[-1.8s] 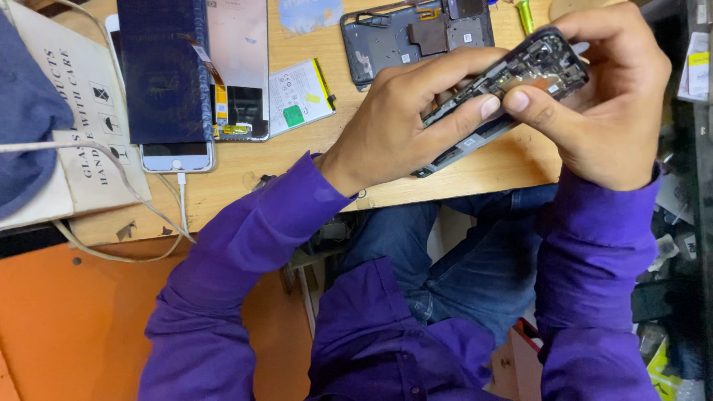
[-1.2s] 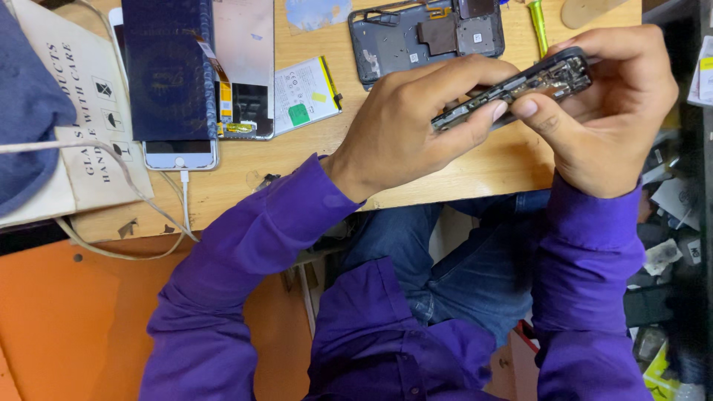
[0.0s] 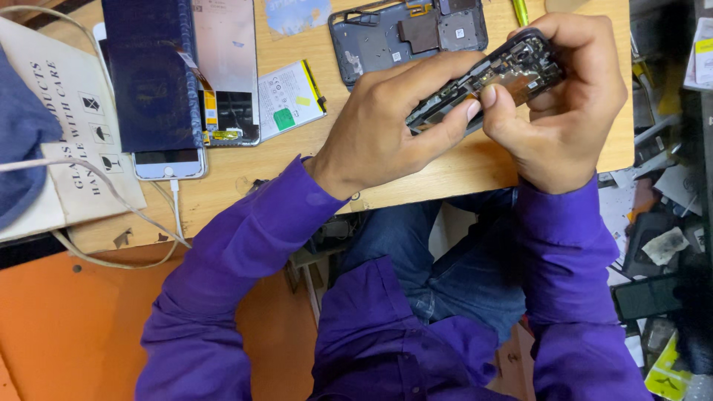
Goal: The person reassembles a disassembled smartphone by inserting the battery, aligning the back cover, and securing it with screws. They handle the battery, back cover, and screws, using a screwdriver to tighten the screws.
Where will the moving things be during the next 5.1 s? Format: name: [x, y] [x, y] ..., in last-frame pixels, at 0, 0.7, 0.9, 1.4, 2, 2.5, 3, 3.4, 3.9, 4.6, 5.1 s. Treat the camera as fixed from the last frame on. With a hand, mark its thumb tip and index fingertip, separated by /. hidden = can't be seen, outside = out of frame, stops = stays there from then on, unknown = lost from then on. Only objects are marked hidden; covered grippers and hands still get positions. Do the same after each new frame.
opened smartphone body with exposed circuit board: [479, 94] [485, 95] [492, 96] [497, 91] [482, 95] [298, 13] outside outside [403, 16] [464, 30] [458, 37]
white phone battery with yellow edges: [289, 98] [289, 98] [289, 98] [289, 98] [289, 98] [286, 111] [284, 124] [324, 139] [649, 81] [481, 76] [465, 74]
left hand: [468, 109]/[471, 59] [474, 108]/[481, 48] [476, 121]/[484, 42] [472, 101]/[476, 50] [467, 98]/[459, 85] outside outside outside outside [416, 33]/[419, 11] [456, 73]/outside
right hand: [487, 86]/[534, 44] [509, 69]/[563, 20] [515, 65]/[576, 19] [506, 72]/[582, 12] [487, 88]/[558, 30] [356, 98]/[332, 64] [297, 147]/[303, 105] [328, 151]/[323, 109] [705, 84]/[665, 78] [485, 68]/outside [474, 66]/[519, 12]

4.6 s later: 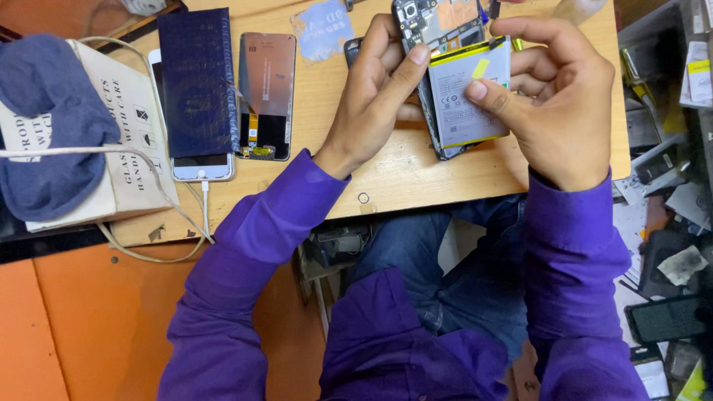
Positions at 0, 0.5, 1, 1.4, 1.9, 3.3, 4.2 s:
opened smartphone body with exposed circuit board: [455, 58] [448, 64] [449, 70] [454, 79] [461, 88] [464, 95] [467, 97]
white phone battery with yellow edges: [470, 95] [456, 94] [455, 99] [455, 108] [460, 116] [460, 123] [462, 124]
left hand: [414, 61]/[418, 44] [449, 93]/[424, 28] [445, 96]/[430, 38] [448, 99]/[434, 51] [456, 108]/[439, 51] [457, 115]/[442, 62] [459, 117]/[442, 45]
right hand: [471, 88]/[498, 28] [462, 86]/[494, 42] [470, 78]/[503, 35] [493, 70]/[498, 39] [492, 59]/[504, 33] [494, 69]/[500, 55] [495, 72]/[510, 59]

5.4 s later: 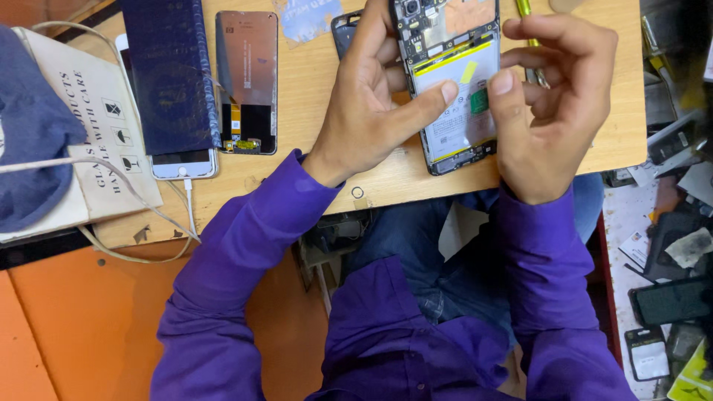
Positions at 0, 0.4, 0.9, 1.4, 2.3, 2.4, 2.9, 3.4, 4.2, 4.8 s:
opened smartphone body with exposed circuit board: [451, 74] [451, 68] [514, 153] [507, 154] [512, 161] [513, 162] [519, 177] stops
white phone battery with yellow edges: [457, 102] [467, 94] [542, 150] [540, 148] [539, 156] [540, 156] [547, 169] stops
left hand: [444, 95]/[420, 0] [454, 99]/outside [462, 130]/[463, 91] [457, 148]/[468, 115] [455, 155]/[464, 133] [457, 160]/[461, 135] [450, 163]/[471, 146] [450, 158]/[465, 140] [455, 164]/[465, 149] [454, 179]/[465, 159]
right hand: [488, 73]/[536, 27] [445, 138]/[477, 64] [565, 184]/[522, 132] [562, 184]/[519, 136] [567, 189]/[518, 141] [567, 189]/[518, 141] [577, 197]/[521, 154] [574, 197]/[519, 153] [573, 199]/[517, 156] [574, 202]/[516, 159]

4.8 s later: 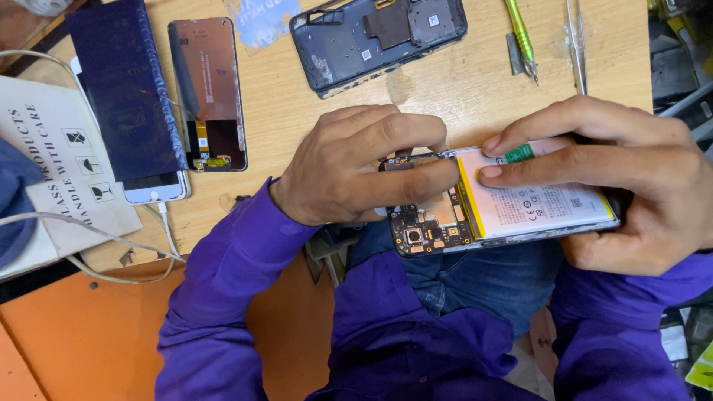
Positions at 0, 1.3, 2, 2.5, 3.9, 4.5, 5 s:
opened smartphone body with exposed circuit board: [501, 195] [491, 162] [434, 121] stops
white phone battery with yellow edges: [533, 188] [517, 168] [458, 137] stops
left hand: [433, 197]/[442, 179] [416, 105]/[418, 26] [409, 114]/[394, 89] [408, 118]/[390, 96] [406, 121]/[392, 97] [408, 121]/[393, 100] [409, 118]/[400, 90]
right hand: [572, 216]/[502, 172] [512, 201]/[488, 129] [443, 153]/[427, 118] [440, 150]/[438, 121] [446, 150]/[436, 124] [445, 152]/[436, 123] [453, 147]/[445, 119]

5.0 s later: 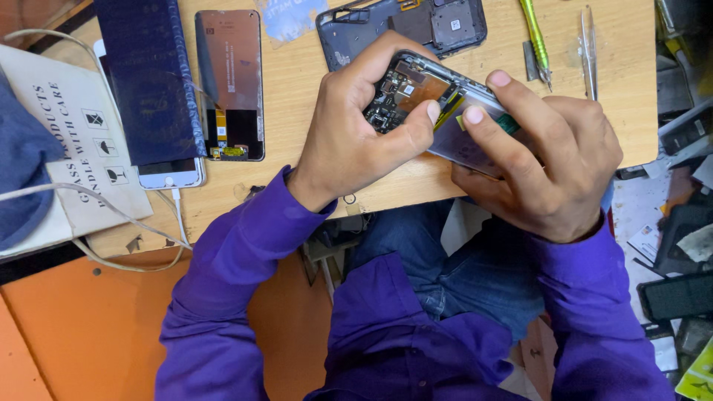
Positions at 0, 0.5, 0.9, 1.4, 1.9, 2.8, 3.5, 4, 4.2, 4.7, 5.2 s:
opened smartphone body with exposed circuit board: [457, 118] [470, 83] [473, 99] [474, 120] [477, 126] [482, 129] [477, 130] [475, 132] [476, 131] [470, 111] [479, 110]
white phone battery with yellow edges: [479, 134] [490, 110] [484, 133] [484, 154] [484, 155] [489, 160] [481, 162] [477, 168] [477, 164] [474, 141] [481, 145]
left hand: [432, 109]/[426, 81] [454, 126]/[442, 40] [450, 137]/[451, 62] [445, 143]/[456, 93] [449, 150]/[454, 108] [453, 152]/[465, 102] [447, 152]/[457, 107] [444, 146]/[461, 99] [444, 147]/[462, 103] [448, 129]/[461, 77] [459, 128]/[478, 71]
right hand: [469, 142]/[470, 109] [447, 157]/[534, 72] [519, 77]/[548, 53] [566, 81]/[565, 77] [566, 104]/[569, 99] [569, 110]/[571, 104] [568, 115]/[574, 101] [563, 114]/[568, 103] [565, 113]/[569, 102] [527, 102]/[545, 88] [532, 99]/[564, 36]

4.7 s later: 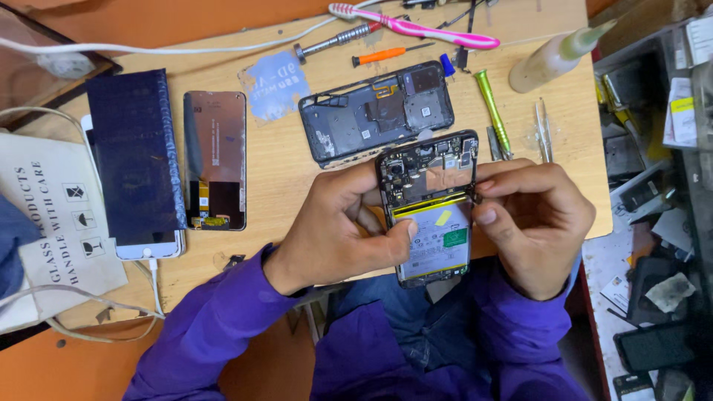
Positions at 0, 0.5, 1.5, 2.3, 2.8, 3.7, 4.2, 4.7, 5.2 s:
opened smartphone body with exposed circuit board: [429, 209] [436, 213] [436, 213] [436, 214] [434, 210] [425, 205] [425, 188] [374, 166] [194, 121]
white phone battery with yellow edges: [433, 237] [438, 245] [432, 238] [430, 242] [429, 239] [426, 232] [431, 220] [379, 196] [212, 139]
left hand: [409, 228]/[420, 181] [417, 231]/[434, 179] [417, 233]/[434, 184] [417, 232]/[434, 186] [413, 232]/[427, 186] [412, 216]/[426, 166] [405, 206]/[413, 150] [364, 172]/[363, 114] [132, 90]/[149, 111]
right hand: [479, 206]/[496, 190] [481, 208]/[507, 153] [466, 185]/[494, 140] [464, 189]/[479, 145] [460, 184]/[475, 150] [450, 178]/[458, 135] [452, 211]/[459, 155] [466, 207]/[463, 166] [463, 134]/[465, 120]

